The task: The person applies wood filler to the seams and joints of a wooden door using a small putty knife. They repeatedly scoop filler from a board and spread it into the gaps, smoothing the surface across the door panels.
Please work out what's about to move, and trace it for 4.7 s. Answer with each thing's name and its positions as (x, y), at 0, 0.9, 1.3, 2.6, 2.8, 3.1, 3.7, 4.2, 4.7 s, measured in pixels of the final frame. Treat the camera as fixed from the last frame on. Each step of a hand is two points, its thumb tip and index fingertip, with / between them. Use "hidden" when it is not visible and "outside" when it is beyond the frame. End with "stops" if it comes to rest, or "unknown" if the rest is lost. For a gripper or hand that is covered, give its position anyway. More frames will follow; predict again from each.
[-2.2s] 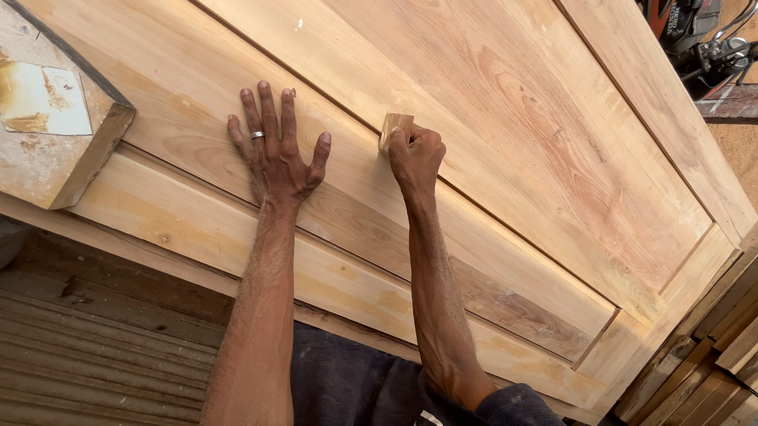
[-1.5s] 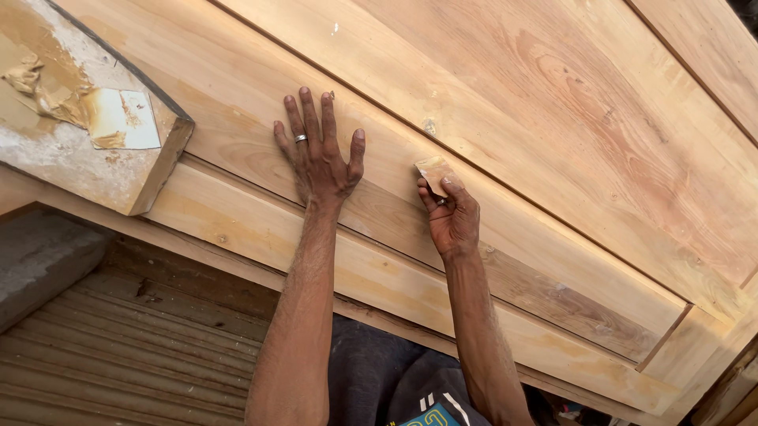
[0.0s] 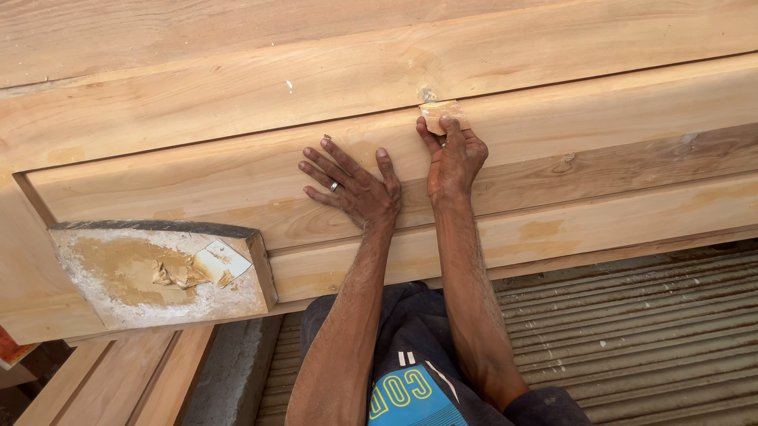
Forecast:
small flat putty knife blade: (444, 116) (491, 167) (433, 113) (293, 233) (219, 296) (198, 282) (194, 300) (335, 287) (640, 279)
left hand: (377, 151)/(322, 143) (379, 150)/(323, 142) (375, 155)/(327, 142) (369, 187)/(329, 160) (362, 227)/(326, 208) (347, 248)/(306, 226) (349, 242)/(309, 220) (370, 230)/(317, 205) (356, 216)/(325, 200)
right hand: (443, 117)/(439, 118) (505, 171)/(495, 163) (425, 132)/(430, 98) (300, 240)/(286, 227) (237, 298)/(213, 294) (210, 299)/(189, 287) (204, 301)/(213, 300) (346, 277)/(340, 274) (657, 284)/(643, 271)

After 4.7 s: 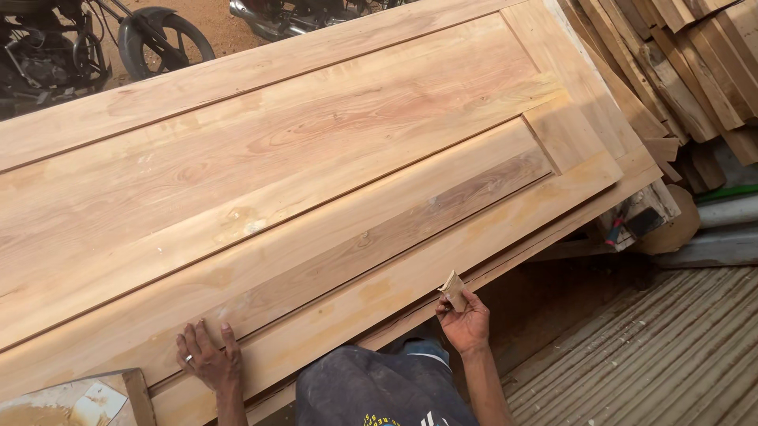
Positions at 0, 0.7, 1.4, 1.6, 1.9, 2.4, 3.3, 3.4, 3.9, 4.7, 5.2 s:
small flat putty knife blade: (454, 291) (445, 172) (383, 158) (370, 165) (376, 164) (392, 146) (385, 142) (381, 139) (384, 161) (490, 148) (492, 100)
left hand: (224, 323)/(199, 320) (354, 202)/(327, 200) (352, 201)/(326, 199) (353, 205)/(326, 203) (353, 204)/(326, 202) (354, 206)/(326, 202) (354, 206)/(328, 204) (354, 202)/(328, 201) (355, 204)/(329, 201) (359, 202)/(331, 200) (361, 197)/(333, 196)
right hand: (464, 289)/(451, 284) (451, 170)/(443, 169) (384, 165)/(381, 151) (372, 168)/(369, 159) (383, 166)/(381, 163) (397, 155)/(388, 144) (388, 149)/(389, 140) (385, 146)/(387, 138) (386, 157)/(383, 161) (501, 146)/(495, 145) (469, 101)/(474, 101)

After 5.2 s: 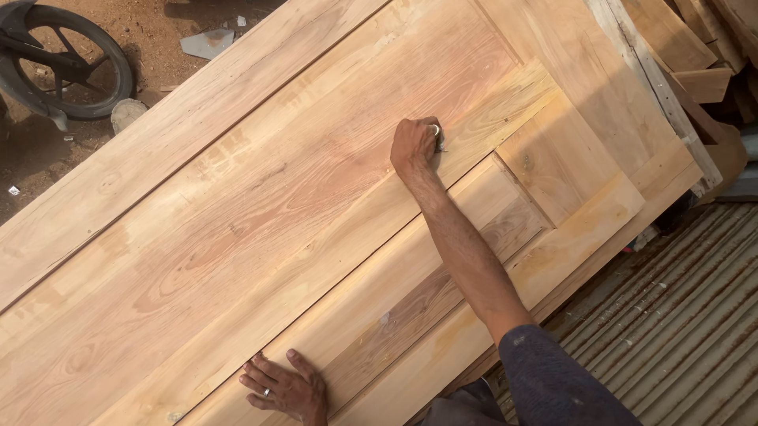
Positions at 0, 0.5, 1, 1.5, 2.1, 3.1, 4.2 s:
small flat putty knife blade: (439, 141) (437, 135) (440, 149) (428, 151) (486, 147) outside outside
left hand: (288, 353)/(253, 360) (287, 356)/(252, 363) (290, 356)/(254, 363) (290, 355)/(255, 362) (290, 361)/(255, 368) outside outside
right hand: (408, 147)/(415, 148) (444, 140)/(448, 128) (431, 160)/(433, 149) (436, 156)/(434, 145) (499, 141)/(495, 141) outside outside/(512, 420)

